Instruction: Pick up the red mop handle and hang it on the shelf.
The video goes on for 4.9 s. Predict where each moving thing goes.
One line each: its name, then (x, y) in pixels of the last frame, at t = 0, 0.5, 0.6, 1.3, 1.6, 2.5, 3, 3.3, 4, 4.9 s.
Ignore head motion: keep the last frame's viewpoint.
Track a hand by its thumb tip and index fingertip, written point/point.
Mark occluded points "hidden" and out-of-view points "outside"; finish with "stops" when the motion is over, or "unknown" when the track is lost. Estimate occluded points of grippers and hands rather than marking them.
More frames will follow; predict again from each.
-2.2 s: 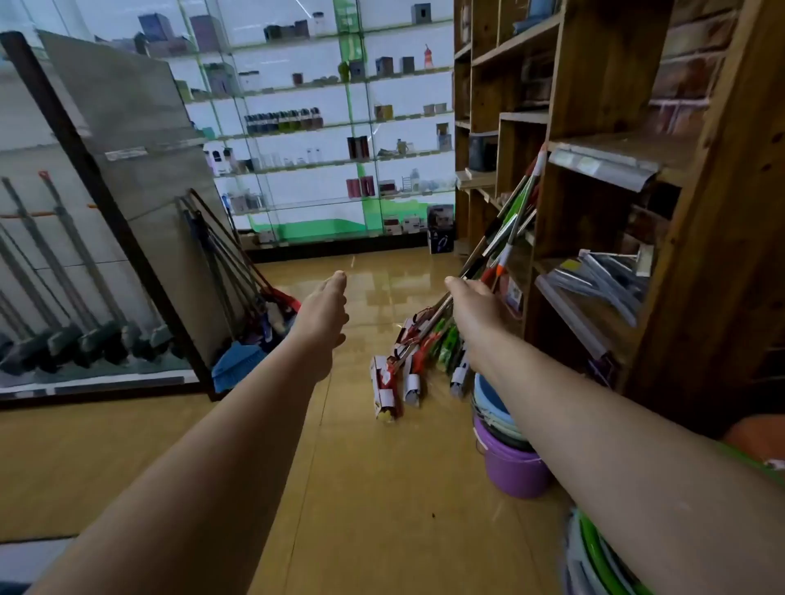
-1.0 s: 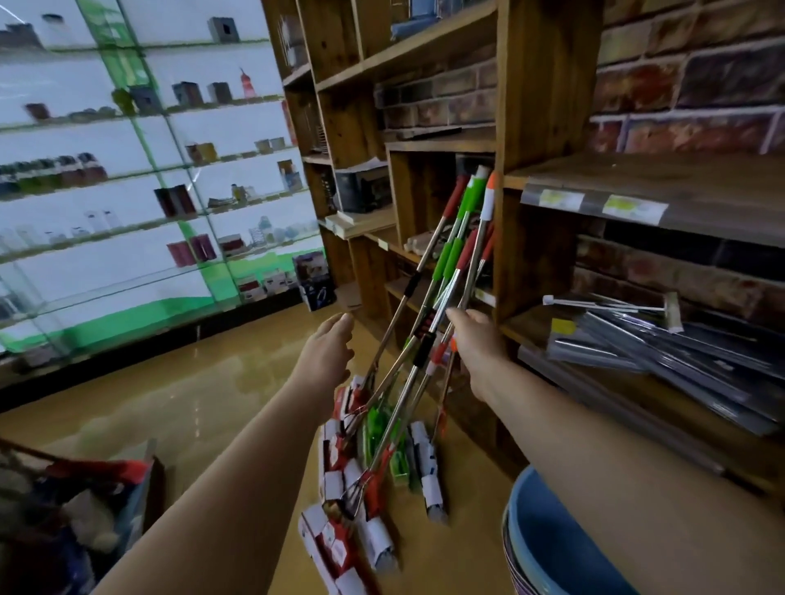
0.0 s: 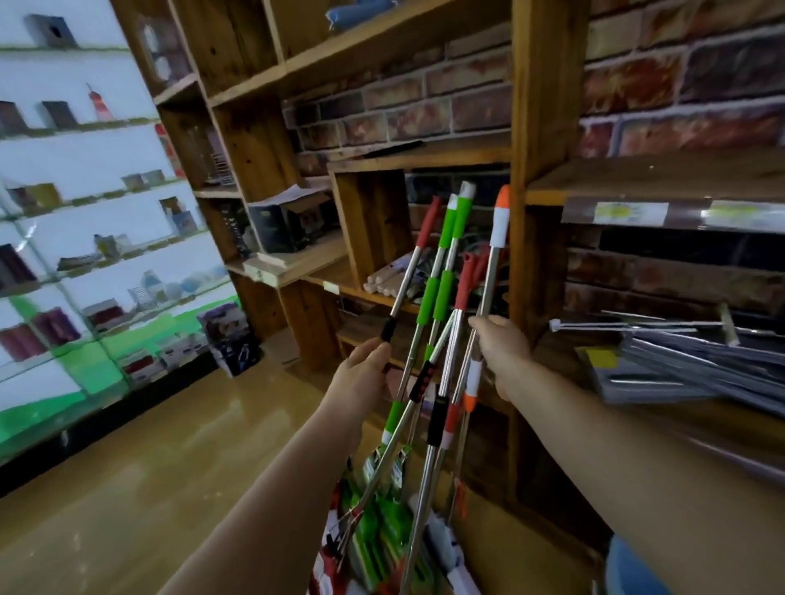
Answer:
red-handled steel mop with black grip: (438, 421) (438, 421) (438, 421) (438, 421) (454, 369) (446, 368) (405, 389) (367, 402) (265, 419) outside
left hand: (387, 345)/(388, 342) (401, 328)/(405, 326) (409, 317)/(412, 316) (458, 303)/(455, 307) (460, 306)/(454, 307) (457, 313)/(453, 312) (418, 331)/(411, 328) (369, 362)/(356, 355) (263, 366)/(265, 369) outside
right hand: (466, 316)/(469, 323) (445, 308)/(456, 309) (445, 295)/(453, 294) (451, 280)/(473, 275) (454, 283)/(478, 278) (442, 274)/(448, 276) (388, 281)/(400, 276) (325, 297)/(336, 287) (135, 298)/(173, 304) unknown

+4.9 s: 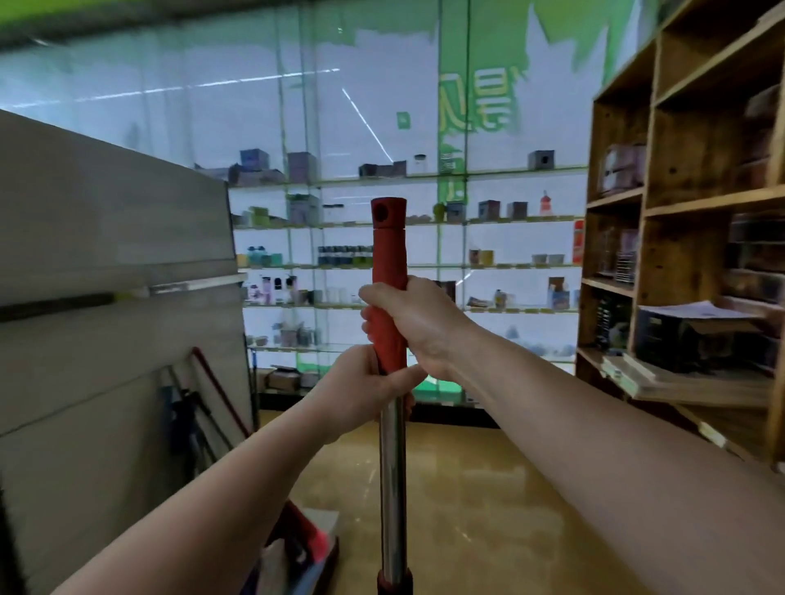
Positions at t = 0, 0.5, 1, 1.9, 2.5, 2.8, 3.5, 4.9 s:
red-handled steel mop with black grip: (392, 423) (207, 396) (53, 423) outside hidden hidden hidden hidden
left hand: (427, 366)/(413, 383) (238, 344)/(209, 362) (107, 336)/(88, 356) outside unknown
right hand: (357, 291)/(361, 294) (128, 262)/(134, 275) outside unknown

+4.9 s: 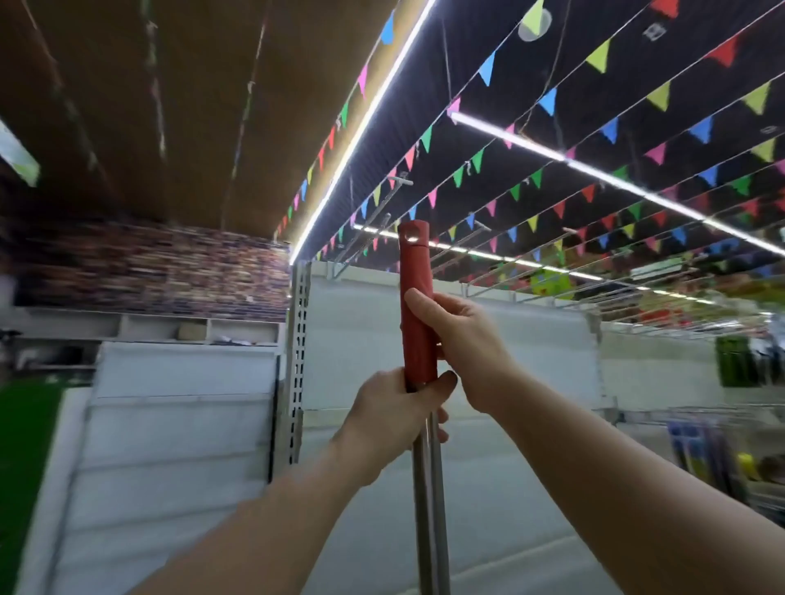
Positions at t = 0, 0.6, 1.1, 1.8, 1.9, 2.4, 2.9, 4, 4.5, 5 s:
red-handled steel mop with black grip: (427, 429) (400, 383) (387, 359) (382, 361) (381, 361) (367, 367) (353, 365) (340, 371) (346, 426) (346, 426)
left hand: (456, 369)/(452, 388) (429, 323)/(422, 342) (418, 295)/(410, 319) (406, 308)/(398, 331) (405, 311)/(397, 332) (388, 331)/(384, 340) (373, 331)/(365, 336) (356, 340)/(350, 342) (341, 376)/(324, 368) outside
right hand: (402, 295)/(396, 305) (389, 268)/(383, 288) (386, 245)/(377, 266) (376, 268)/(368, 285) (374, 271)/(370, 288) (363, 283)/(353, 291) (350, 295)/(349, 301) (335, 314)/(337, 315) (325, 360)/(319, 352) outside

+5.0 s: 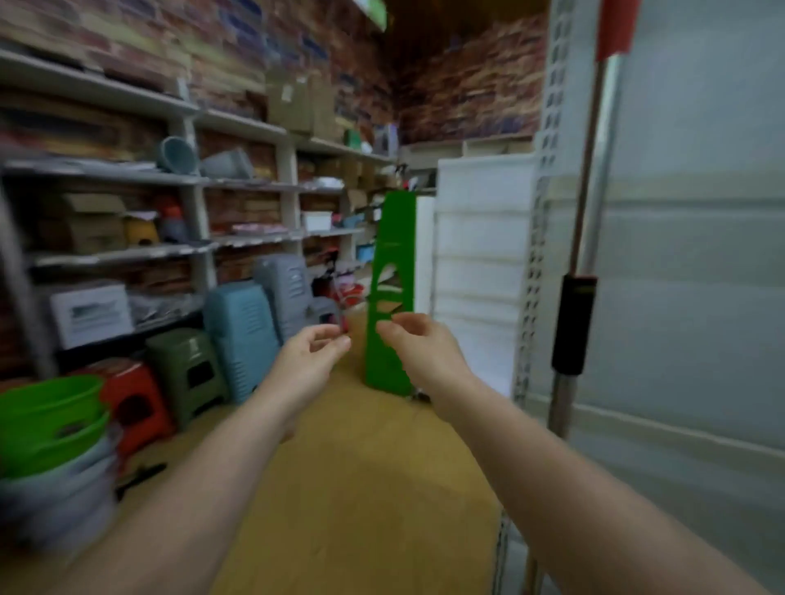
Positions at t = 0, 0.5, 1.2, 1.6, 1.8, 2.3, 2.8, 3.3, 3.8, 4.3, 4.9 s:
left hand: (347, 333)/(344, 326) (45, 426)/(53, 415) outside outside outside outside unknown
right hand: (375, 317)/(383, 315) (104, 414)/(141, 406) outside outside outside outside outside outside outside outside outside

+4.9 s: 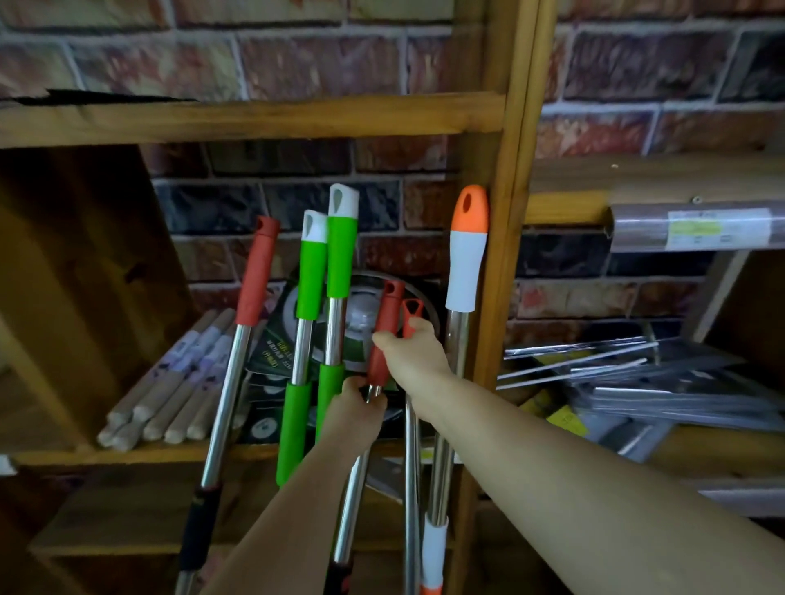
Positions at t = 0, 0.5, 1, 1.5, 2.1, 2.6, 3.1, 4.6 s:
red-handled steel mop with black grip: (357, 472) (382, 402) (339, 475) (297, 504) outside outside outside hidden
left hand: (384, 389)/(371, 383) (383, 393)/(369, 385) (354, 424)/(343, 412) (311, 479)/(291, 441) outside unknown
right hand: (375, 332)/(404, 314) (381, 327)/(409, 307) (312, 317)/(335, 309) (224, 342)/(222, 336) unknown

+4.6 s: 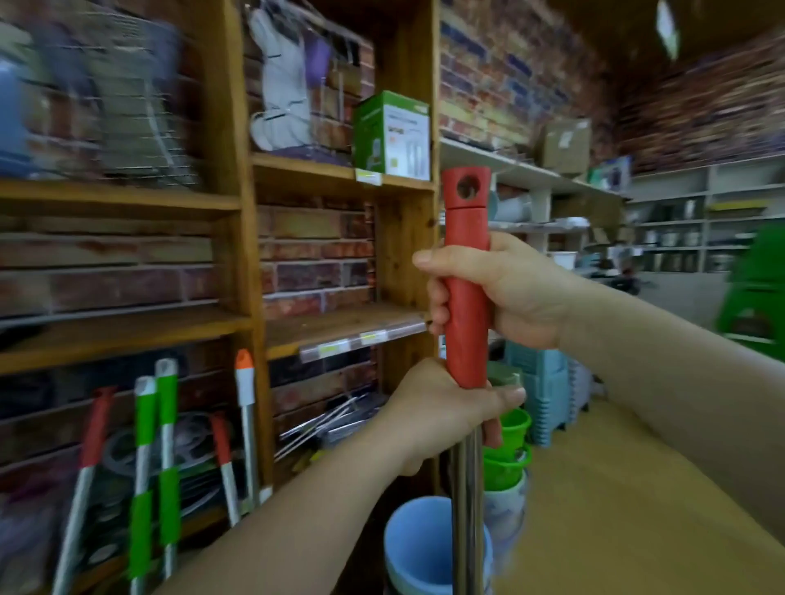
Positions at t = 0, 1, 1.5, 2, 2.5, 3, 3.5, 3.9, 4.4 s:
red-handled steel mop with black grip: (467, 429) outside outside outside hidden hidden hidden hidden hidden
left hand: (530, 388)/(503, 412) outside outside outside unknown
right hand: (406, 257)/(427, 274) outside outside outside unknown

